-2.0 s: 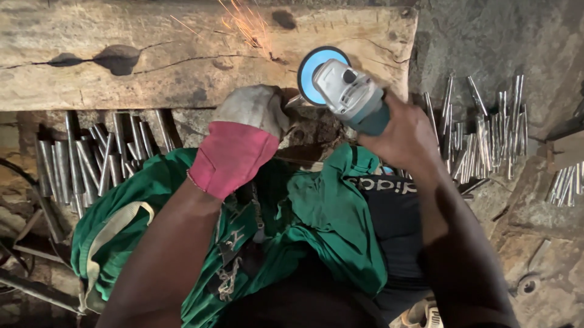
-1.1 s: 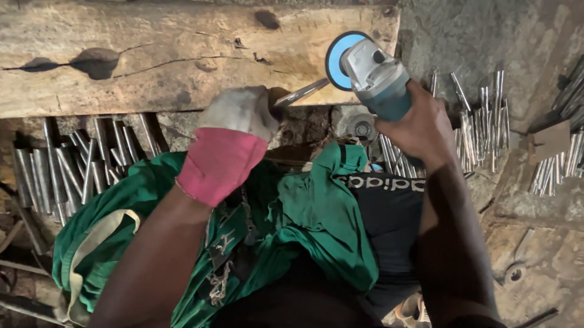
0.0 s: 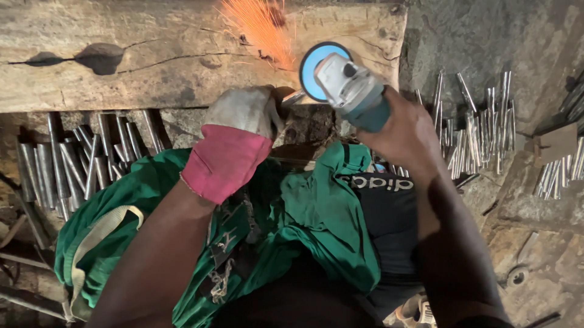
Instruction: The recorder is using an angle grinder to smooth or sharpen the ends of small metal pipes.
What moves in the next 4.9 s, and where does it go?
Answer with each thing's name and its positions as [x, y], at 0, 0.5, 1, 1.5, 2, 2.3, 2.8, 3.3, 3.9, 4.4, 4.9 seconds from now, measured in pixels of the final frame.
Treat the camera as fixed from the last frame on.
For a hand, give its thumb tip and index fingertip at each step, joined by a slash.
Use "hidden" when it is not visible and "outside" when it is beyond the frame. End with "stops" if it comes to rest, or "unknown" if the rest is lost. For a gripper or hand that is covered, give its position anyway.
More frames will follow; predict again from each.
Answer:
angle grinder with blue disc: [353, 90] [383, 71] [381, 78] [359, 85] [355, 88] [367, 82] [388, 73] [360, 84] [369, 80] [372, 78] [386, 76]
small metal pipe: [292, 98] [304, 92] [305, 93] [298, 97] [298, 99] [302, 95] stops
left hand: [279, 114]/[271, 111] [280, 113]/[269, 111] [278, 113]/[269, 108] [275, 110]/[266, 102] [278, 108]/[268, 101] [281, 111]/[267, 101] [279, 108]/[264, 103] [280, 108]/[267, 92] [271, 105]/[265, 93] [272, 104]/[265, 91] [285, 111]/[270, 107]
right hand: [364, 134]/[382, 95] [384, 118]/[415, 74] [382, 125]/[400, 87] [368, 132]/[387, 90] [368, 134]/[386, 94] [374, 128]/[394, 91] [387, 119]/[406, 86] [369, 131]/[387, 90] [375, 126]/[392, 84] [378, 123]/[400, 82] [389, 123]/[413, 85]

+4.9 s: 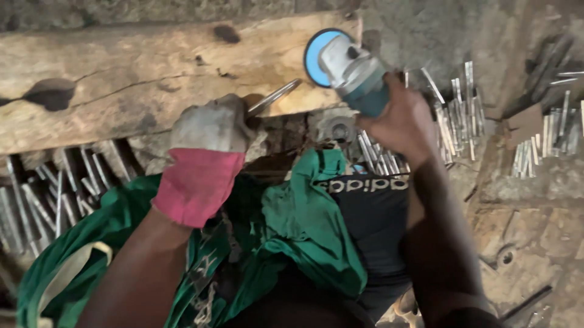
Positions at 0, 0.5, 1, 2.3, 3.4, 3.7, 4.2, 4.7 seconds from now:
angle grinder with blue disc: [352, 75] [342, 82] [333, 85] [356, 65] [333, 77] [315, 84] [328, 76] [312, 82]
small metal pipe: [270, 98] [273, 101] [266, 103] [258, 99] [258, 99] [254, 102] [260, 97] [254, 100]
left hand: [254, 119]/[238, 117] [245, 115]/[230, 115] [246, 117]/[233, 112] [235, 116]/[229, 117] [234, 110]/[237, 105] [237, 110]/[234, 110] [234, 111]/[233, 107] [248, 113]/[234, 107]
right hand: [360, 121]/[380, 82] [353, 128]/[371, 83] [344, 132]/[362, 88] [355, 109]/[379, 76] [345, 122]/[363, 80] [332, 127]/[346, 84] [339, 122]/[356, 81] [329, 128]/[343, 80]

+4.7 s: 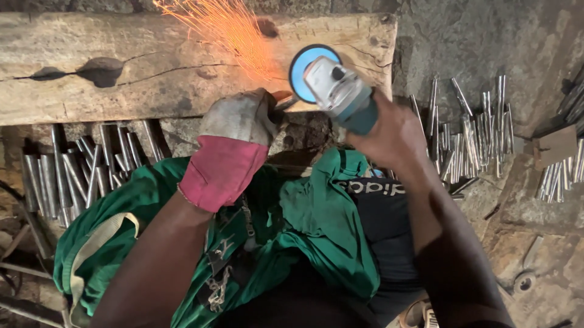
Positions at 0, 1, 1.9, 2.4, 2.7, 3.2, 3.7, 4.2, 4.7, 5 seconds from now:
angle grinder with blue disc: [340, 91] [338, 93] [382, 74] [369, 80] [343, 89] [354, 84] [364, 80] [352, 84] [370, 79] [339, 97]
small metal pipe: [285, 104] [283, 103] [296, 98] [294, 97] [285, 103] [290, 100] [294, 99] [290, 101] [295, 96] [283, 103]
left hand: [278, 115]/[265, 109] [272, 113]/[268, 110] [266, 103]/[263, 105] [270, 107]/[264, 102] [273, 106]/[265, 104] [275, 110]/[264, 104] [272, 111]/[267, 106] [270, 105]/[269, 105] stops
right hand: [354, 137]/[371, 92] [351, 136]/[368, 95] [380, 120]/[409, 79] [372, 128]/[395, 89] [351, 136]/[368, 95] [358, 131]/[378, 93] [364, 128]/[384, 89] [357, 131]/[378, 90] [373, 126]/[396, 83] [351, 139]/[367, 96]

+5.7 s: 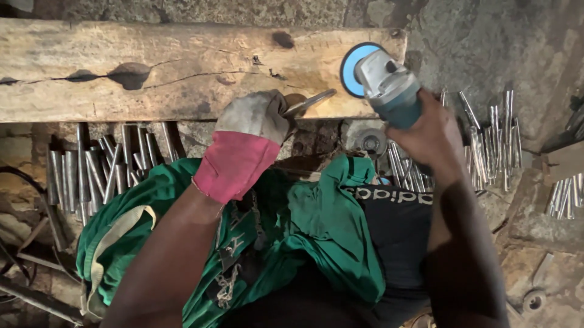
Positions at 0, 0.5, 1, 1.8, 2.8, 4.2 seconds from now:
angle grinder with blue disc: [389, 87] [353, 104] [368, 95] [353, 104] [389, 87] [380, 88]
small metal pipe: [307, 104] [297, 110] [305, 106] [304, 109] [312, 104] [312, 101]
left hand: [277, 104]/[278, 109] [282, 115]/[281, 113] [283, 117]/[279, 113] [282, 117]/[275, 111] [277, 118]/[273, 111] [289, 114]/[281, 110]
right hand: [388, 134]/[416, 95] [365, 148]/[381, 103] [375, 140]/[396, 100] [365, 145]/[381, 104] [389, 134]/[413, 96] [381, 133]/[399, 96]

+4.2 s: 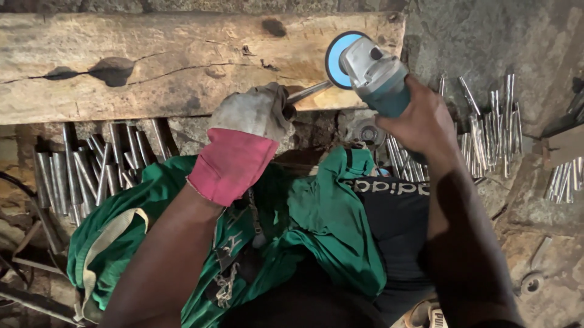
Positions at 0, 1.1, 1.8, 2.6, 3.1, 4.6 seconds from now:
angle grinder with blue disc: [377, 77] [361, 88] [359, 91] [361, 92] [371, 85] [369, 81]
left hand: [282, 107]/[274, 104] [278, 110]/[271, 107] [281, 120]/[272, 111] stops
right hand: [379, 124]/[397, 84] [373, 131]/[389, 92] [368, 135]/[387, 98] [370, 136]/[389, 99] [374, 133]/[396, 95] [374, 129]/[399, 91]

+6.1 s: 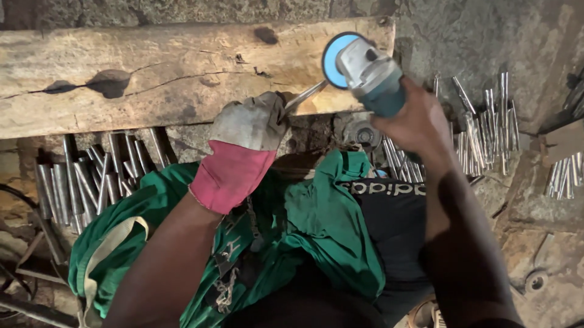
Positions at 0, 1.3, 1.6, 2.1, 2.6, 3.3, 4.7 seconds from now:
angle grinder with blue disc: [371, 76] [388, 64] [371, 73] [362, 78] [390, 106] [378, 100] [381, 70]
small metal pipe: [303, 97] [307, 98] [307, 98] [301, 98] [288, 106] [281, 106] [292, 97]
left hand: [281, 113]/[274, 111] [278, 131]/[271, 131] [274, 131]/[271, 130] [269, 137]/[270, 133] [265, 123]/[267, 119] [262, 149]/[259, 144] [260, 137]/[263, 120]
right hand: [373, 122]/[396, 83] [386, 111]/[415, 68] [377, 121]/[399, 81] [368, 125]/[389, 84] [389, 146]/[407, 118] [385, 141]/[392, 113] [384, 115]/[393, 86]

